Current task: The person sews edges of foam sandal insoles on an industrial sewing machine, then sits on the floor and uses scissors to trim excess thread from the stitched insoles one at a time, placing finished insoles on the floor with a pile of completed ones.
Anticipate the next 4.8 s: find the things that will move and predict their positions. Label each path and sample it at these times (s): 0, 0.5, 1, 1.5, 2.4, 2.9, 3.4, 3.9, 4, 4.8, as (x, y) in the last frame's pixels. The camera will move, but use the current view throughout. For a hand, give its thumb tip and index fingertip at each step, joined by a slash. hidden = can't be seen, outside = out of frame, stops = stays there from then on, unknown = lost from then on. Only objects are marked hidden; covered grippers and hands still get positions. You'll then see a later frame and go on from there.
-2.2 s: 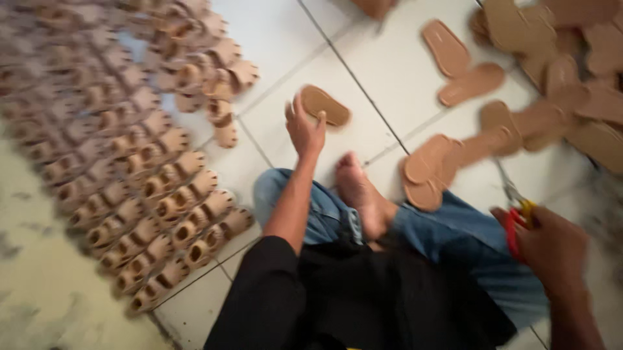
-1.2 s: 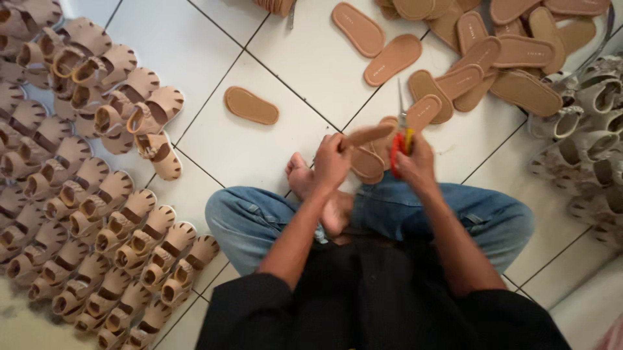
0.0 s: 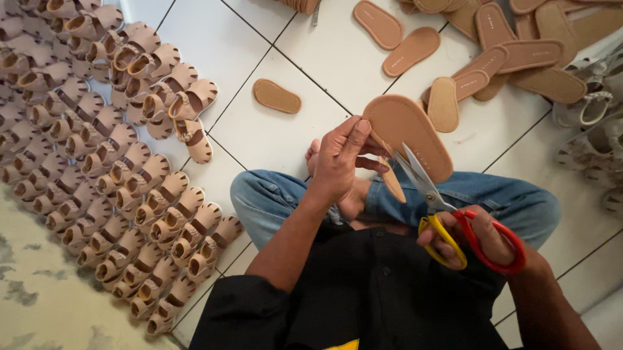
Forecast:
red and yellow scissors: (440, 208) (438, 207) (431, 205) (436, 210) (436, 208) (436, 201) (491, 133) (473, 189) (460, 197) (428, 143)
tan foam insole: (409, 137) (411, 140) (409, 140) (409, 140) (407, 137) (410, 139) (415, 143) (402, 129) (398, 127) (379, 122)
tan foam insole: (391, 181) (390, 185) (393, 185) (389, 187) (388, 182) (392, 184) (392, 171) (366, 189) (366, 190) (352, 187)
thread-linked string of insoles: (459, 90) (459, 90) (459, 90) (459, 90) (459, 90) (459, 90) (459, 90) (458, 84) (457, 85) (442, 93)
left hand: (364, 124)/(381, 132) (366, 125)/(386, 130) (360, 127)/(380, 132) (360, 126)/(380, 133) (360, 126)/(380, 127) (364, 127)/(382, 133) (391, 158)/(394, 152) (391, 133)/(392, 134) (389, 131)/(390, 133) (359, 134)/(362, 132)
right hand: (481, 210)/(424, 241) (480, 207)/(427, 244) (476, 212)/(418, 241) (476, 224)/(429, 245) (471, 212)/(429, 250) (461, 209)/(430, 238) (459, 160)/(445, 165) (493, 200)/(447, 207) (496, 211)/(443, 220) (409, 157)/(415, 152)

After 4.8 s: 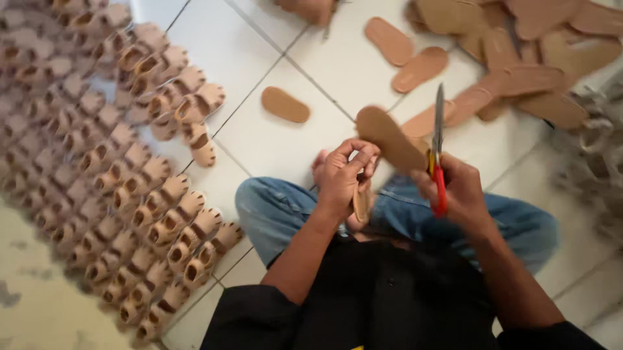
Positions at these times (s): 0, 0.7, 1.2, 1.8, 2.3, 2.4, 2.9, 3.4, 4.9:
red and yellow scissors: (436, 163) (373, 171) (485, 170) (431, 232) (430, 229) (430, 229) (423, 225) (419, 221) (459, 159)
tan foam insole: (391, 141) (275, 114) stops
tan foam insole: (360, 202) (354, 179) (419, 213) (401, 159) (404, 161) (403, 162) (405, 162) (409, 161) (417, 170)
thread-linked string of insoles: (459, 107) (459, 107) (466, 131) (446, 112) stops
left hand: (369, 151)/(372, 149) (334, 137)/(339, 140) (377, 189)/(391, 199) (361, 144)/(379, 150) (363, 143)/(383, 151) (364, 144)/(384, 152) (361, 147)/(381, 153) (364, 148)/(383, 149) (398, 176)/(408, 163)
right hand: (417, 176)/(422, 171) (362, 190)/(365, 170) (439, 190)/(449, 181) (466, 239)/(417, 269) (469, 231)/(418, 268) (468, 229)/(419, 267) (452, 233)/(415, 263) (456, 218)/(409, 261) (453, 185)/(434, 194)

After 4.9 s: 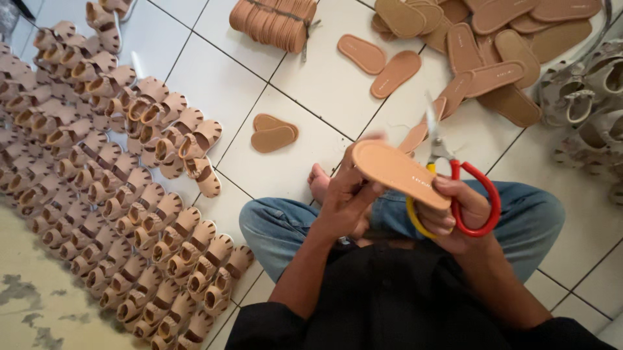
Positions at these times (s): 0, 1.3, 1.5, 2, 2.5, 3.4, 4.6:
red and yellow scissors: (441, 157) (452, 175) (404, 137) (330, 125) (433, 173) (457, 123) (432, 208)
tan foam insole: (401, 174) (387, 159) (366, 134) (267, 133) stops
tan foam insole: hidden (364, 203) (360, 203) (356, 200) (403, 178) (415, 150) (397, 146)
thread-linked string of insoles: (451, 97) (451, 97) (451, 97) (451, 97) (434, 105) (438, 108) (428, 110)
left hand: (381, 183)/(387, 169) (369, 162)/(374, 167) (356, 159)/(360, 156) (336, 162)/(342, 164) (380, 141)/(412, 148) (370, 147)/(389, 149) (353, 136)/(374, 144)
right hand: (441, 183)/(424, 194) (444, 187)/(442, 196) (387, 159)/(395, 164) (321, 138)/(338, 130) (413, 182)/(429, 176) (425, 139)/(432, 132) (471, 205)/(424, 247)

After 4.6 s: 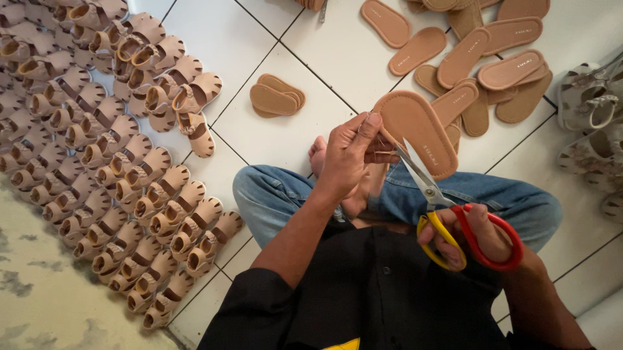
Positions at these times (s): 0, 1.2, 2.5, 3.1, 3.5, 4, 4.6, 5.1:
red and yellow scissors: (439, 201) (429, 194) (422, 196) (465, 198) (503, 161) (494, 133) (463, 198) (452, 180)
tan foam insole: (417, 133) (420, 125) (422, 138) (416, 133) (438, 145) (430, 136) (409, 128) (410, 130)
tan foam insole: (378, 178) (391, 176) (396, 186) (390, 179) (371, 146) (369, 127) (370, 185) (368, 190)
left hand: (373, 117)/(392, 128) (365, 117)/(383, 126) (368, 124)/(391, 126) (367, 129)/(388, 123) (329, 123)/(337, 105) (397, 154)/(403, 151) (397, 126)/(403, 139) (398, 133)/(401, 146)
right hand: (481, 204)/(424, 239) (478, 205)/(412, 234) (468, 196)/(408, 234) (484, 221)/(449, 208) (465, 172)/(463, 180) (471, 157)/(459, 167) (480, 214)/(441, 210) (473, 197)/(449, 211)

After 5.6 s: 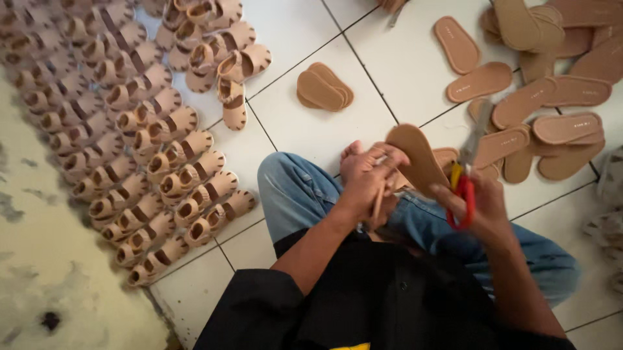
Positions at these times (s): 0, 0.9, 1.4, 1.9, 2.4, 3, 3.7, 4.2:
red and yellow scissors: (464, 173) (420, 190) (566, 210) (498, 266) (483, 258) (483, 257) (472, 249) (475, 247)
tan foam insole: (420, 159) (337, 88) stops
tan foam insole: (377, 206) (390, 180) (511, 205) (487, 183) (491, 189) (492, 187) (493, 182) (496, 178)
left hand: (398, 154)/(403, 163) (383, 133)/(389, 136) (476, 172)/(487, 180) (453, 151)/(463, 166) (454, 158)/(463, 175) (456, 158)/(464, 175) (446, 156)/(462, 163) (444, 157)/(461, 163)
right hand: (436, 193)/(442, 183) (396, 212)/(410, 183) (528, 208)/(537, 197) (533, 289)/(464, 288) (529, 275)/(453, 288) (545, 276)/(459, 297) (537, 280)/(439, 283) (543, 274)/(448, 283)

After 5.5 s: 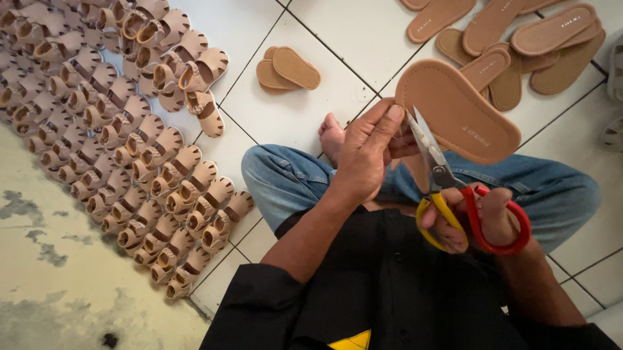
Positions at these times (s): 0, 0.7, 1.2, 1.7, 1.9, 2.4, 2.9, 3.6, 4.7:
red and yellow scissors: (446, 179) (537, 84) (489, 152) (474, 147) (462, 137) (441, 107) (418, 68) (532, 109) (460, 192)
tan foam insole: (458, 110) (448, 100) (422, 96) (417, 98) (416, 104) (398, 112) (350, 39) stops
tan foam insole: (417, 171) (395, 164) (378, 159) (377, 159) (375, 164) (369, 168) (359, 171) (462, 130) (445, 118)
left hand: (392, 113)/(415, 107) (408, 119)/(416, 113) (408, 91)/(412, 100) (400, 93)/(404, 102) (400, 99)/(405, 110) (378, 110)/(383, 110) (348, 117)/(354, 122) (410, 105)/(429, 119) (393, 100)/(413, 107)
right hand: (510, 197)/(428, 225) (503, 118)/(490, 123) (492, 158)/(463, 161) (488, 151)/(465, 177) (502, 148)/(460, 177) (416, 132)/(422, 124) (405, 86)/(408, 84) (490, 130)/(500, 121) (516, 196)/(445, 234)

